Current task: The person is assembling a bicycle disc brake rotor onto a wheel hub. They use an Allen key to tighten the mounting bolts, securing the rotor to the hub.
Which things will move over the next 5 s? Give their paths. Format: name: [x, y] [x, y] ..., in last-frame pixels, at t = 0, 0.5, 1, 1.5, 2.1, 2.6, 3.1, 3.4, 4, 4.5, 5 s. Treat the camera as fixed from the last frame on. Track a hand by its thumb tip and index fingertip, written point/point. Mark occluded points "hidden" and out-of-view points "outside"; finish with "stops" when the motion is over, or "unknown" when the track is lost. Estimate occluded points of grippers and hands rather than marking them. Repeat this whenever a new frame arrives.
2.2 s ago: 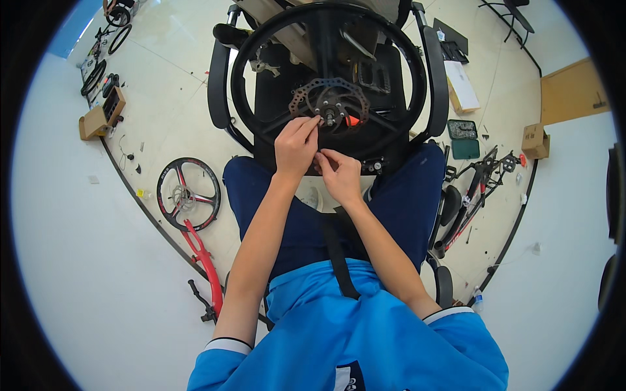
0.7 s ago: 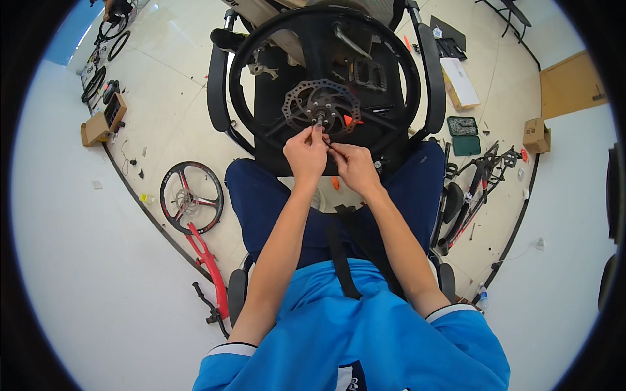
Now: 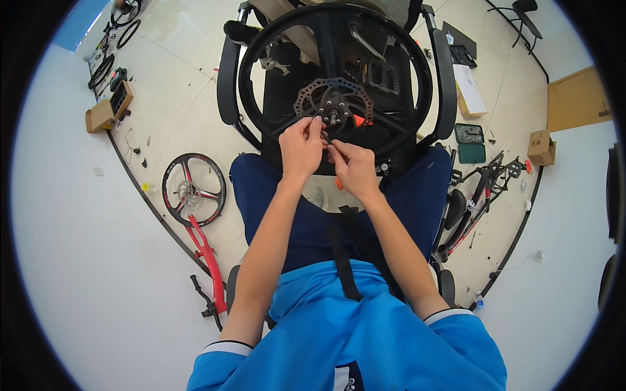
black L-shaped Allen key: [326, 139] [324, 143] [328, 139] [332, 135] [335, 131] [336, 133] [332, 144] [332, 141] [334, 135] [335, 130] [328, 134]
left hand: [319, 118]/[324, 129] [324, 119]/[321, 126] [321, 119]/[314, 126] [322, 111]/[331, 126] [322, 115]/[333, 126] [324, 119]/[329, 125] [327, 128]/[325, 130] [318, 124]/[316, 123] [316, 124]/[315, 121] [323, 118]/[331, 121] [320, 116]/[320, 124]
right hand: [332, 148]/[331, 145] [322, 148]/[319, 143] [308, 145]/[303, 146] [339, 142]/[338, 139] [347, 142]/[345, 136] [347, 143]/[345, 139] [331, 153]/[329, 150] [310, 150]/[306, 142] [298, 145]/[294, 139] [348, 138]/[346, 135] [335, 147]/[332, 144]

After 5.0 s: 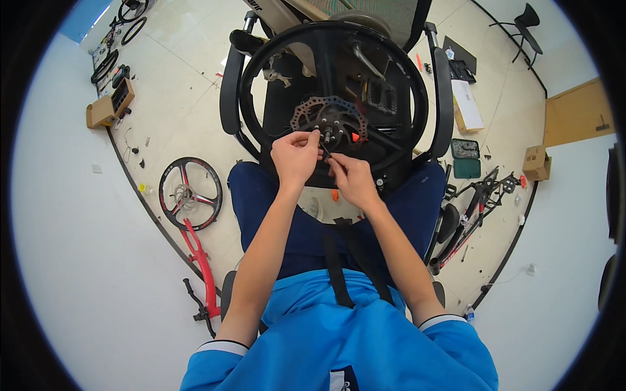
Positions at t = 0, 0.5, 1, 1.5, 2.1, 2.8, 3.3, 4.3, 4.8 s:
black L-shaped Allen key: [325, 150] [335, 147] [333, 146] [369, 134] [352, 144] [351, 146] [351, 147] [352, 143] [356, 131]
left hand: [318, 132]/[318, 139] [319, 133]/[323, 140] [321, 131]/[324, 139] [348, 130]/[356, 132] [338, 133]/[345, 131] [337, 131]/[344, 130] [335, 131]/[343, 131] [335, 129]/[345, 129] [336, 127]/[347, 125]
right hand: [331, 162]/[328, 158] [350, 155]/[350, 153] [348, 156]/[347, 154] [388, 139]/[386, 135] [360, 155]/[358, 150] [353, 156]/[350, 153] [352, 156]/[349, 153] [360, 151]/[356, 146] [373, 135]/[370, 133]

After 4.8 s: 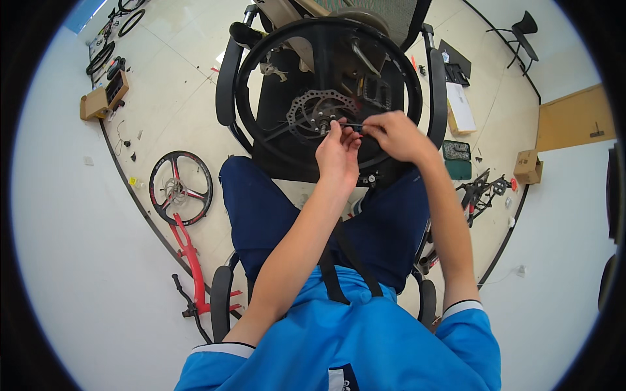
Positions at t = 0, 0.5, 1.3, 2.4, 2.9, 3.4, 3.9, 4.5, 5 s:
black L-shaped Allen key: [352, 125] [343, 110] [329, 137] [331, 136] [337, 133] [336, 129] [334, 127] [340, 127] [332, 125]
left hand: [332, 121]/[343, 120] [332, 118]/[340, 114] [322, 117]/[319, 121] [318, 117]/[316, 121] [322, 115]/[319, 120] [321, 114]/[319, 121] [319, 114]/[321, 121] [323, 111]/[322, 119] [333, 121]/[305, 108]
right hand: [368, 130]/[366, 128] [357, 102]/[355, 102] [332, 148]/[334, 143] [339, 148]/[340, 142] [345, 143]/[346, 138] [351, 139]/[351, 135] [348, 138]/[347, 133] [353, 137]/[352, 134] [347, 129]/[355, 138]

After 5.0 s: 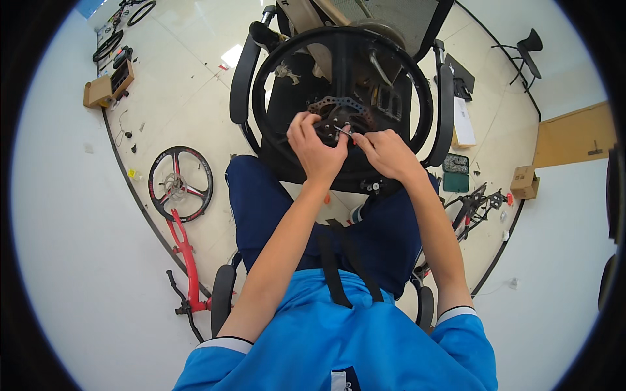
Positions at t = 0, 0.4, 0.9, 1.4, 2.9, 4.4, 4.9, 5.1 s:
black L-shaped Allen key: [343, 132] [344, 133] [343, 135] [345, 131] [344, 173] [349, 148] [349, 156] [363, 161]
left hand: [344, 128]/[319, 113] [364, 126]/[312, 97] [363, 120]/[313, 102] [358, 121]/[316, 102] [353, 179]/[354, 172] [353, 147]/[361, 138] [358, 149]/[366, 142] [355, 154]/[365, 147]
right hand: [358, 136]/[364, 146] [356, 135]/[364, 146] [351, 135]/[366, 151] [352, 131]/[367, 145] [356, 185]/[358, 176] [353, 145]/[355, 131] stops

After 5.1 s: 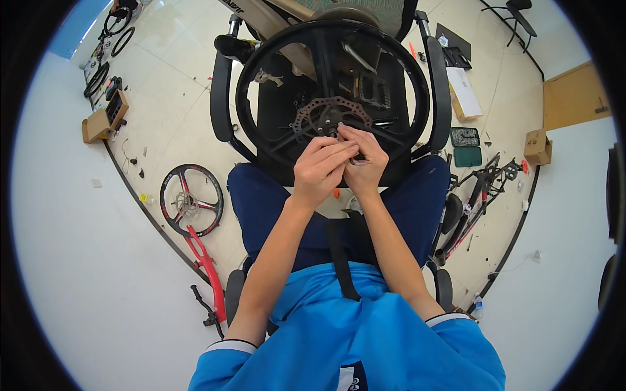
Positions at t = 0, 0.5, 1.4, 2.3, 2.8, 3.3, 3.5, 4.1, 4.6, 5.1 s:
black L-shaped Allen key: [355, 159] [347, 165] [353, 149] [348, 155] [344, 155] [346, 144] [350, 148] [363, 159] [367, 189] [385, 213]
small silver rotor bolt: [339, 124] [340, 124] [340, 124] [337, 121] [340, 121] [337, 124] [337, 126] [338, 126] [298, 163] [319, 151]
left hand: [346, 154]/[353, 145] [345, 158]/[355, 144] [347, 154]/[352, 145] [345, 148]/[345, 143] [342, 151]/[345, 143] [344, 144]/[341, 138] [335, 147]/[336, 139] [337, 128]/[333, 125] [295, 164]/[294, 163] [322, 154]/[320, 154]
right hand: [347, 142]/[346, 127] [344, 141]/[344, 128] [348, 138]/[350, 127] [342, 129]/[347, 121] [344, 136]/[346, 123] [341, 130]/[346, 124] [343, 133]/[344, 125] [344, 135]/[345, 128] [333, 175]/[333, 168] [356, 210]/[357, 207]

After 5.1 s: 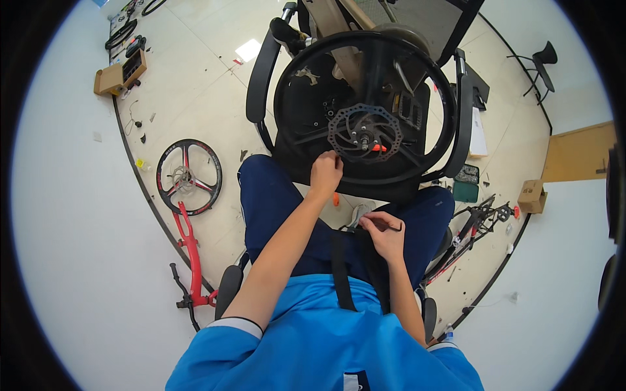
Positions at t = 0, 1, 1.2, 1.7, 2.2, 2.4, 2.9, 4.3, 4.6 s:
black L-shaped Allen key: [390, 227] [387, 195] [389, 176] [384, 171] [378, 172] [384, 171] [381, 171] [368, 163] [372, 171]
left hand: [339, 159]/[337, 158] [366, 177]/[368, 169] [373, 159]/[374, 152] [374, 145]/[381, 151] [373, 142]/[379, 148] [373, 144]/[382, 147] [373, 146]/[379, 149] [354, 143]/[367, 139] [361, 141]/[369, 148]
right hand: [364, 219]/[365, 217] [375, 186]/[378, 181] [382, 168]/[387, 167] [379, 161]/[384, 159] [377, 162]/[385, 155] [377, 162]/[384, 159] [377, 161]/[385, 154] [369, 156]/[375, 153] [366, 159]/[373, 154]

